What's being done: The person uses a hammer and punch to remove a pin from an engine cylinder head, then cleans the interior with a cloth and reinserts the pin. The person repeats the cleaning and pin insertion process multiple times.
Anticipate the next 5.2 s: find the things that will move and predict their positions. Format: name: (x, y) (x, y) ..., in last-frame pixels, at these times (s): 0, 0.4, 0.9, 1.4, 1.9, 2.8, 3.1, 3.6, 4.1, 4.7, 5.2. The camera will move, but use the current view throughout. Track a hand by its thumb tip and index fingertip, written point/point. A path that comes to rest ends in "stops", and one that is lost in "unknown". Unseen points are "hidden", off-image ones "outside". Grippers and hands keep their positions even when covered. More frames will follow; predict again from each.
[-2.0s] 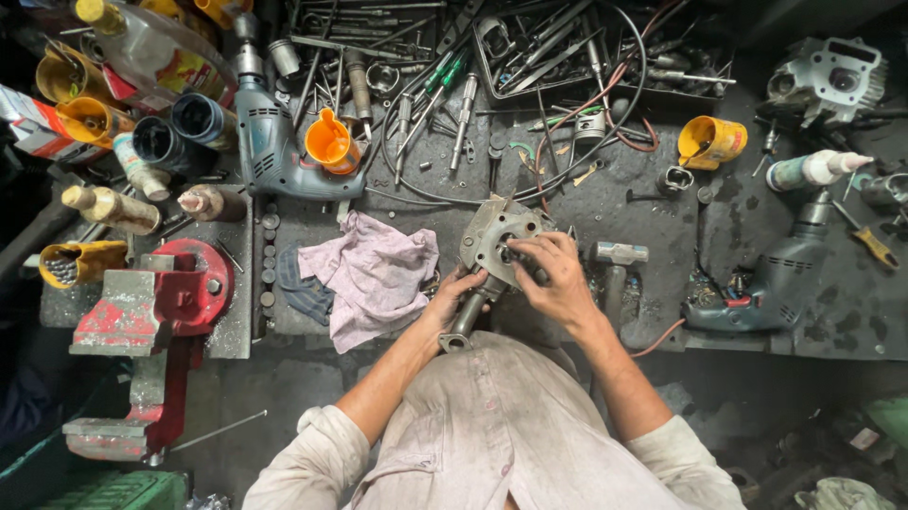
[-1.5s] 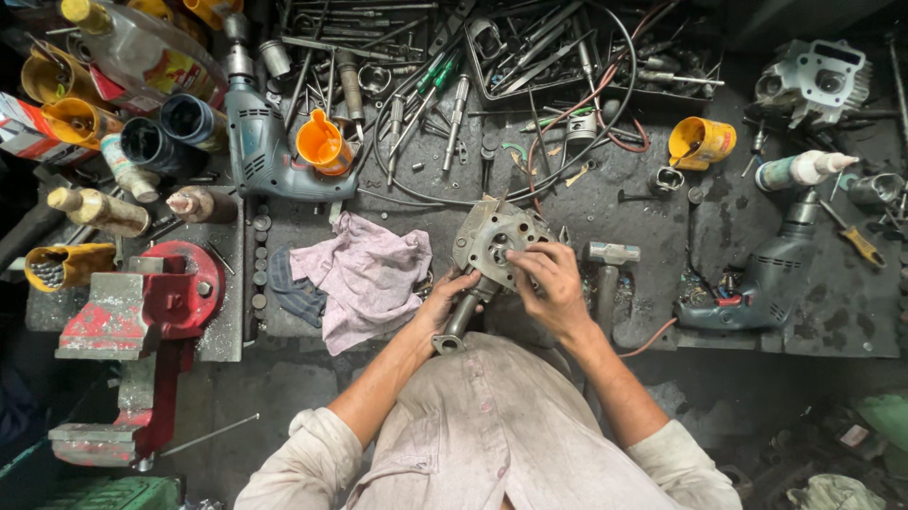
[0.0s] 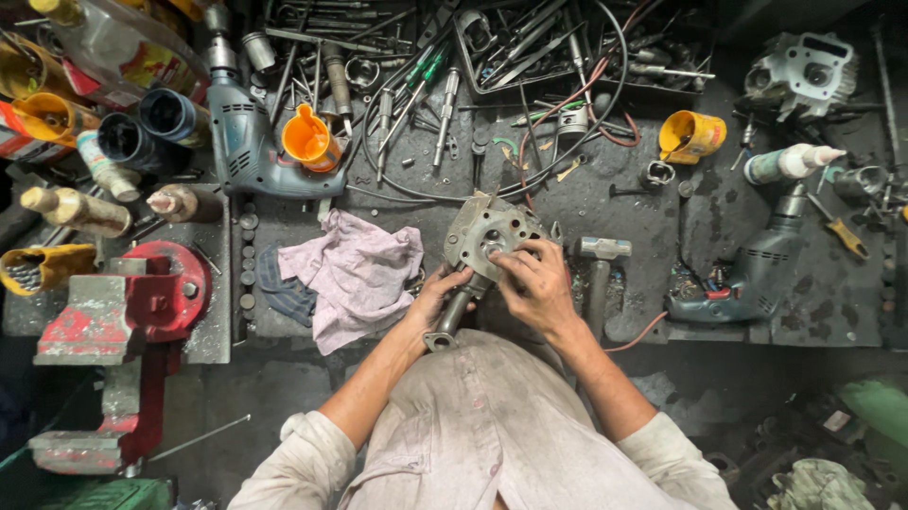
right hand: (504, 274)/(495, 259) (506, 271)/(499, 253) (503, 275)/(497, 258) (504, 273)/(497, 258) (506, 268)/(497, 255) (504, 271)/(497, 260) (501, 268)/(492, 258) (491, 260)/(494, 240) (500, 264)/(496, 252) stops

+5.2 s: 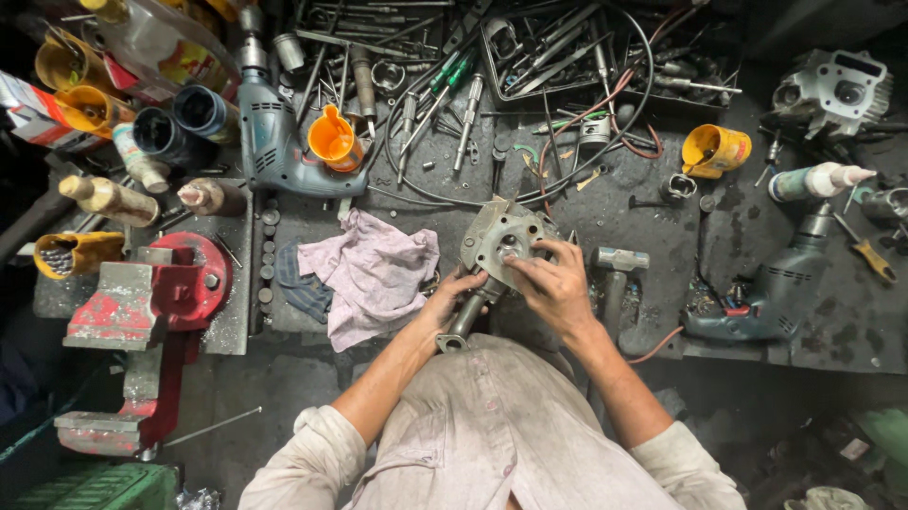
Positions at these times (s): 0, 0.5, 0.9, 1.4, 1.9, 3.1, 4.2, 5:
thin metal valve pin: (506, 256) (508, 257) (509, 259) (513, 258) (510, 258) hidden (408, 288) (412, 291)
left hand: (484, 273)/(490, 263) (484, 272)/(489, 264) (485, 272)/(490, 263) (485, 272)/(491, 261) (484, 272)/(489, 263) (481, 274)/(483, 274) (337, 268)/(338, 259) (411, 277)/(398, 262)
right hand: (517, 271)/(511, 257) (523, 274)/(511, 260) (528, 273)/(511, 263) (535, 272)/(516, 262) (529, 274)/(512, 266) (794, 160)/(806, 148) (438, 305)/(427, 298) (421, 279)/(408, 282)

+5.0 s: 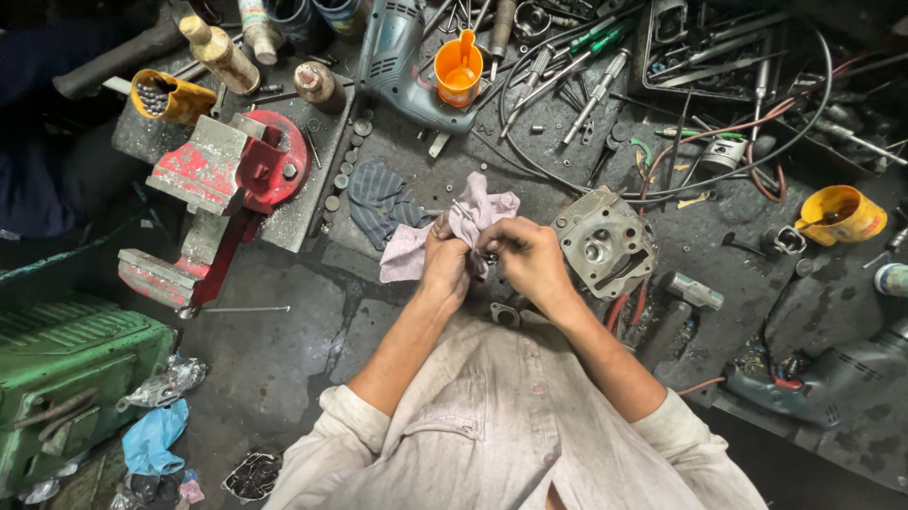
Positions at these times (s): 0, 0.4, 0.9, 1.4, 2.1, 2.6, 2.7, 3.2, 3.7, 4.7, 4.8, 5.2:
pink cloth: (454, 229) (458, 230) (431, 180) (474, 217) (471, 228) (430, 191) (434, 192) (423, 200) stops
thin metal valve pin: (485, 251) (503, 242) (529, 293) (552, 232) (592, 244) (617, 252) (635, 248) (606, 246) (598, 249) stops
left hand: (482, 237)/(476, 218) (498, 241)/(495, 213) (444, 189)/(427, 155) (484, 215)/(487, 188) (495, 210)/(504, 209) (408, 175)/(390, 134) (416, 187)/(393, 154) (540, 266)/(532, 249) (550, 257)/(551, 251) stops
right hand: (497, 242)/(485, 240) (510, 266)/(510, 244) (560, 302)/(562, 306) (573, 262)/(572, 266) (519, 263)/(529, 251) (621, 263)/(627, 252) (650, 256)/(652, 237) (607, 248)/(628, 252) (589, 261)/(601, 265) (588, 268)/(604, 248) stops

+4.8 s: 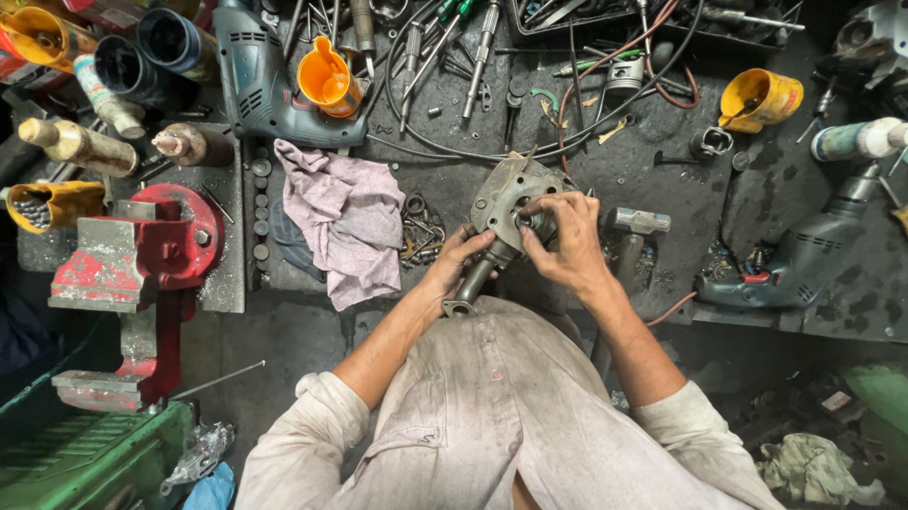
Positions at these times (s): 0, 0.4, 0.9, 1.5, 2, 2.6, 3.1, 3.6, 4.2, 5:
thin metal valve pin: (522, 217) (524, 216) (524, 212) (678, 156) (543, 210) (522, 217) stops
right hand: (526, 233)/(531, 209) (525, 233)/(531, 210) (519, 231)/(531, 202) (738, 142)/(745, 133) (539, 215)/(560, 206) (522, 230)/(531, 229) (530, 238)/(531, 224) stops

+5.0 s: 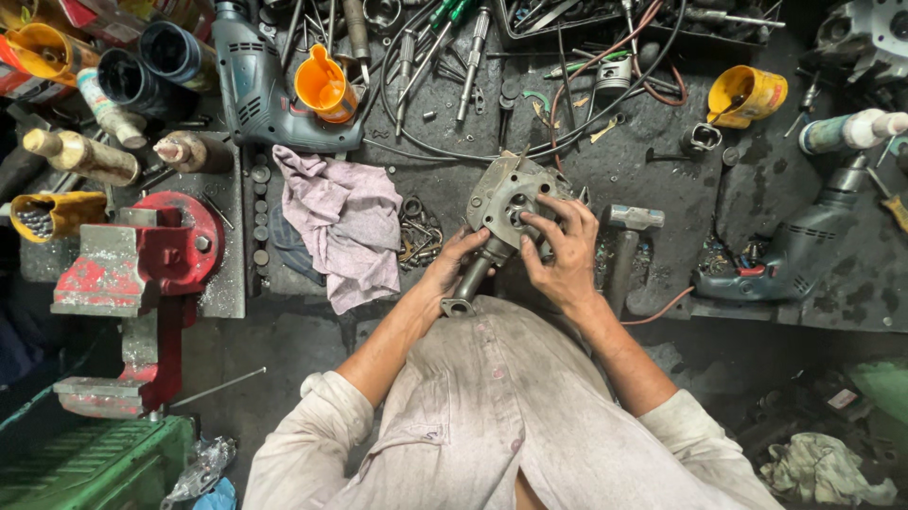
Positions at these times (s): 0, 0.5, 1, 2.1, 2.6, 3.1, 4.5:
pink cloth: (342, 224) (342, 224) (342, 224) (342, 224) (342, 224) (342, 224) (380, 264)
left hand: (484, 233)/(492, 223) (486, 230)/(493, 224) (492, 233)/(502, 226) (490, 227)/(505, 224) (497, 227)/(508, 227) (494, 232)/(507, 230) (378, 279)/(359, 232)
right hand: (524, 240)/(525, 217) (521, 241)/(520, 221) (519, 233)/(524, 217) (532, 237)/(526, 210) (524, 226)/(521, 197) outside (398, 281)/(364, 233)

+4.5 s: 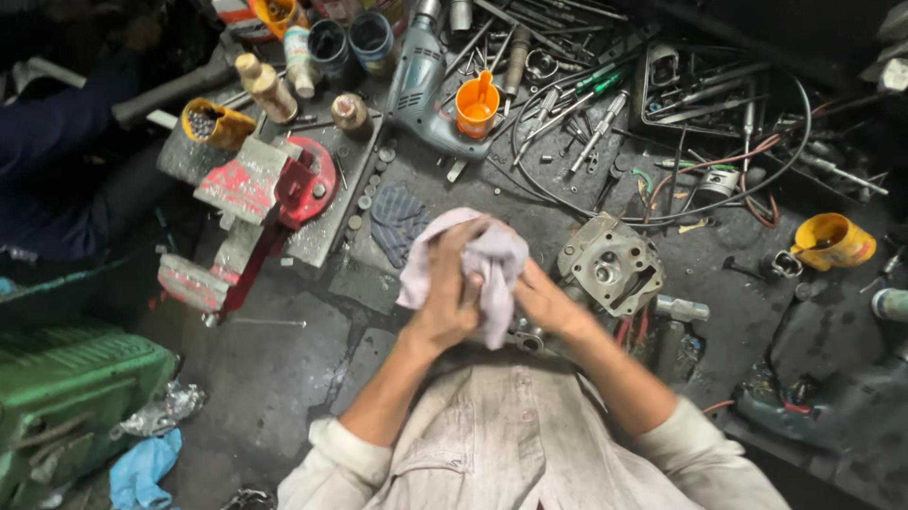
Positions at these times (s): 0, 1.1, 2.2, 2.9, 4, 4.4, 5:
pink cloth: (471, 266) (489, 341) (428, 438) hidden hidden hidden hidden
left hand: (483, 273)/(476, 230) (493, 390)/(479, 364) (401, 453)/(426, 452) (420, 339)/(430, 329) (331, 106)/(331, 107) (343, 120)/(341, 117) (345, 119)/(338, 110)
right hand: (490, 284)/(472, 233) (500, 348)/(478, 341) (393, 474)/(398, 446) (536, 342)/(518, 338) (501, 341)/(512, 337) (518, 344)/(528, 332) (542, 358)/(546, 342)

